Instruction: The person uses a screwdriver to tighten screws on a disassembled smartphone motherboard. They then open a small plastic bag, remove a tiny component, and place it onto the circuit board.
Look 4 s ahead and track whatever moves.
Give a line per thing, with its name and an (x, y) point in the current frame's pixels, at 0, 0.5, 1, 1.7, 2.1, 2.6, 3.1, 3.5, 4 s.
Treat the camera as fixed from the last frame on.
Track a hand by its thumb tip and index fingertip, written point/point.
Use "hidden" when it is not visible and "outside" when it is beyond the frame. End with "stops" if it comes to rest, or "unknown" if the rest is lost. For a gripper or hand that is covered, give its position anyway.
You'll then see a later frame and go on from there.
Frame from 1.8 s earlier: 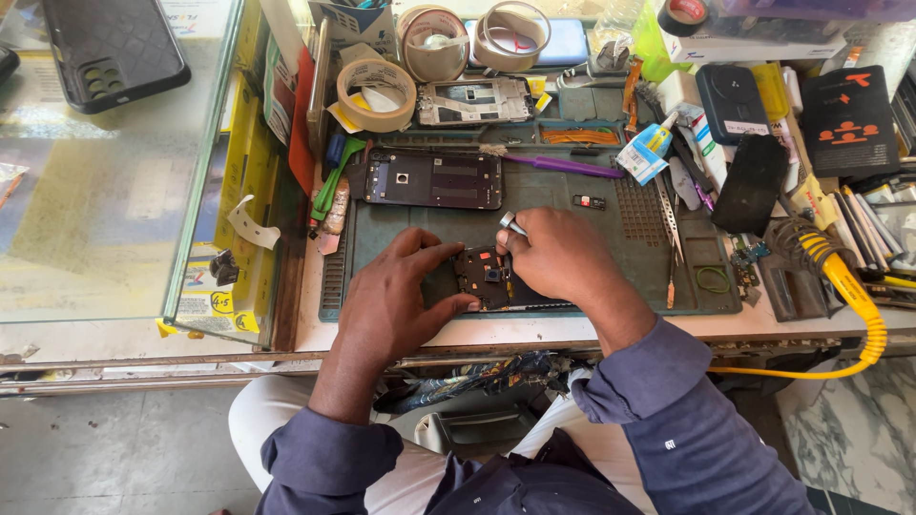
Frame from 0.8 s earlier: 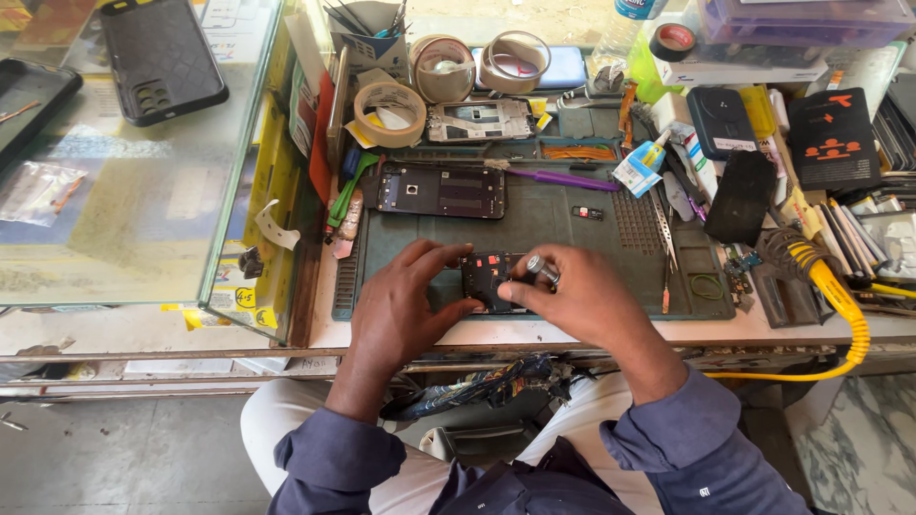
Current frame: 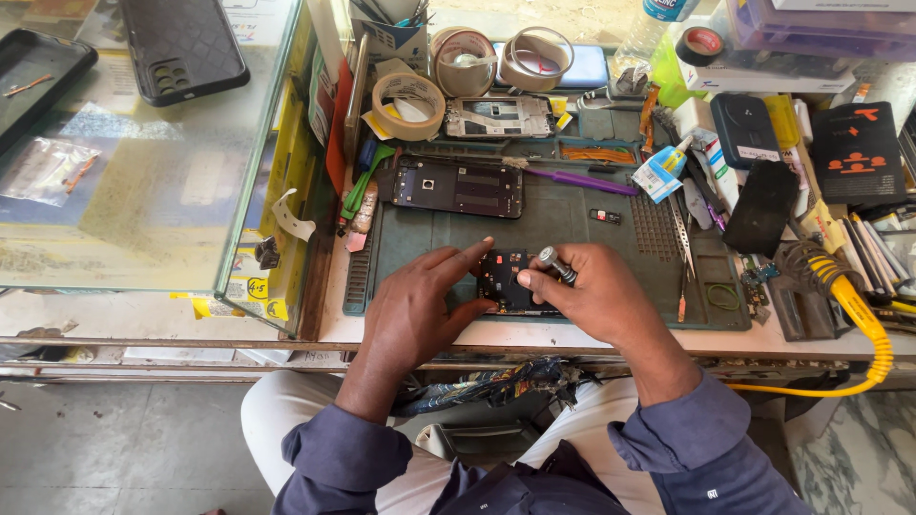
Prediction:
silver precision screwdriver: (558, 266) (591, 194) (484, 152) (543, 190) (604, 301) (605, 287) (606, 291) (607, 280) (612, 267)
black motherboard cover plate: (507, 280) (530, 202) (449, 178) (437, 188) stops
left hand: (491, 309)/(488, 238) (487, 294)/(481, 247) (480, 289)/(472, 271) (472, 287)/(470, 270) (468, 279)/(470, 271) (465, 285)/(470, 269) (460, 286)/(474, 260) stops
right hand: (524, 278)/(539, 283) (550, 206)/(558, 215) (453, 169)/(474, 181) (512, 198)/(527, 203) (576, 328)/(563, 268) (575, 324)/(568, 269) (574, 322)/(567, 268) (574, 321)/(568, 268) (577, 314)/(571, 269)

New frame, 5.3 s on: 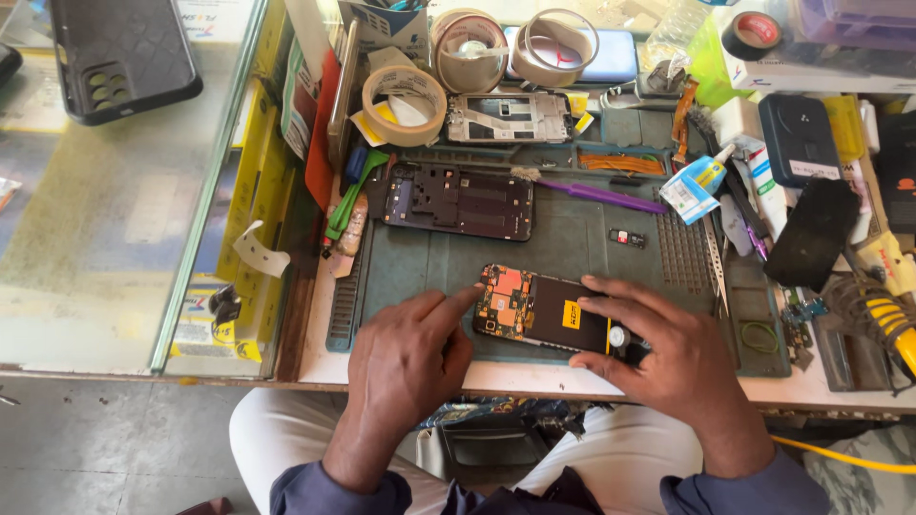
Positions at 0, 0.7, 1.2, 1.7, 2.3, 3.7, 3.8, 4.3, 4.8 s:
silver precision screwdriver: (621, 339) (615, 337) (567, 323) (551, 314) (623, 308) (684, 302) (685, 309) (706, 316) (706, 316)
small clear plastic bag: (7, 195) (7, 195) (7, 195) (7, 195) (7, 195) (22, 236) (22, 299) (501, 420) (493, 398)
tiny orange flex cable component: outside outside outside outside hidden hidden hidden hidden (502, 410)
left hand: (454, 331)/(473, 292) (470, 346)/(488, 303) (465, 346)/(483, 303) (466, 348)/(484, 306) (474, 354)/(491, 317) outside (13, 368)/(16, 379) (456, 437)/(456, 445) (444, 411)/(457, 423)
right hand: (573, 366)/(586, 303) (570, 367)/(582, 304) (530, 355)/(532, 289) (517, 353)/(519, 284) (580, 307)/(593, 256) (668, 300)/(667, 269) (666, 308)/(670, 278) (653, 336)/(650, 315) (532, 413)/(521, 407)

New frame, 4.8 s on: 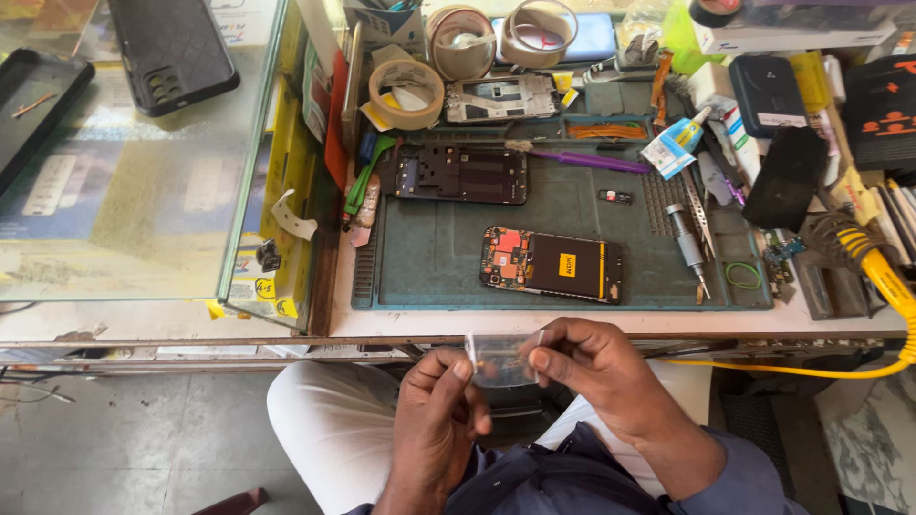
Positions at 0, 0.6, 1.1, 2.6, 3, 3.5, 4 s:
small clear plastic bag: (504, 359) (519, 355) (516, 356) (522, 387) (518, 374) (516, 379) (515, 382)
tiny orange flex cable component: (512, 366) (527, 359) (525, 359) hidden (536, 379) (537, 384) (538, 387)
left hand: (458, 361)/(470, 374) (476, 362)/(485, 360) (480, 366)/(481, 352) (530, 413)/(497, 377) (492, 381)/(488, 390) (490, 380)/(484, 394) (495, 388)/(490, 374)
right hand: (537, 359)/(528, 356) (557, 355)/(550, 346) (560, 361)/(552, 359) (542, 389)/(536, 379) (559, 362)/(541, 357) (554, 381)/(553, 367) (551, 381)/(548, 366)

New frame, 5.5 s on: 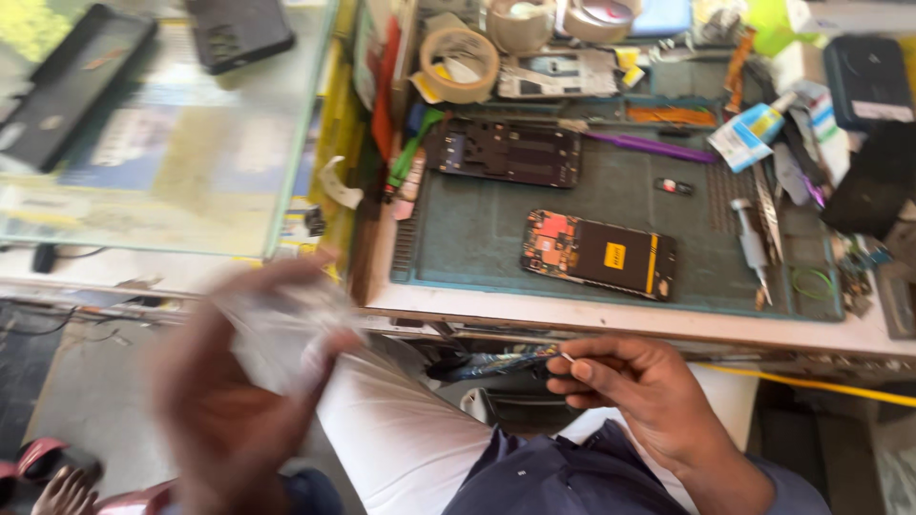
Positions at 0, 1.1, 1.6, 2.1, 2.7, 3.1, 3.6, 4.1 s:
small clear plastic bag: (286, 332) (183, 92) (176, 95) (169, 97) stops
tiny orange flex cable component: (565, 356) (556, 341) (576, 344) (583, 330) (604, 312) (596, 289) (579, 298) (579, 295)
left hand: (345, 340)/(303, 271) (263, 164)/(200, 97) (269, 148)/(139, 7) (527, 341)/(524, 325) (512, 279)/(543, 186) (524, 292)/(533, 203) (532, 299)/(542, 272) (546, 297)/(528, 303)
right hand: (585, 366)/(566, 351) (597, 357)/(581, 351) (594, 353)/(587, 343) (606, 344)/(596, 321) (617, 325)/(613, 302) (619, 306)/(619, 286) (606, 305)/(608, 292) (607, 305)/(608, 291)

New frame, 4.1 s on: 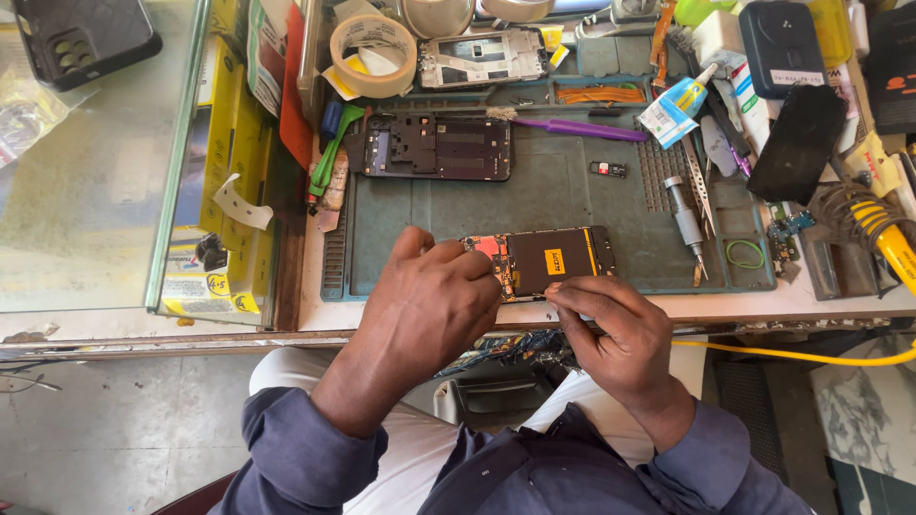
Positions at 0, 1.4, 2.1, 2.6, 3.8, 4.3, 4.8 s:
tiny orange flex cable component: (527, 296) (530, 295) (529, 295) (529, 295) (533, 295) (502, 303) (498, 304)
left hand: (492, 303)/(474, 311) (487, 297)/(485, 294) (482, 296)/(484, 294) (485, 295)/(488, 293) (461, 299)/(466, 286) (473, 323)/(465, 291) (487, 326)/(472, 304)
right hand: (557, 301)/(556, 288) (558, 295)/(559, 278) (559, 297)/(560, 276) (557, 298)/(557, 277) (561, 296)/(560, 281) (525, 309)/(528, 302) (520, 307)/(521, 307)

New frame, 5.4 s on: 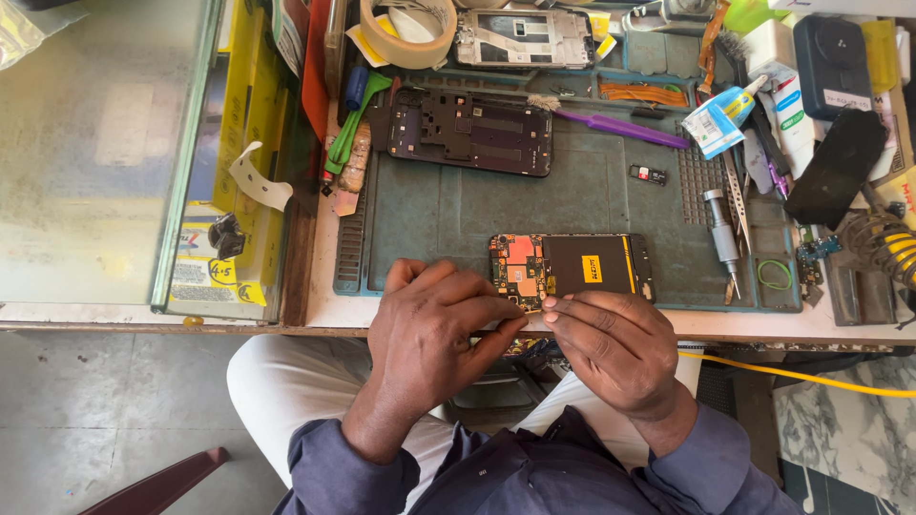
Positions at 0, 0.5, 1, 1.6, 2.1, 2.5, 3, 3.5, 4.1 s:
right hand: (547, 318)/(553, 318) (546, 318)/(556, 318) (542, 318)/(551, 316) (546, 319)/(553, 314) (546, 319)/(554, 314) (545, 316)/(552, 313) (546, 314)/(553, 306) (537, 322)/(541, 304) (538, 316)/(544, 301)

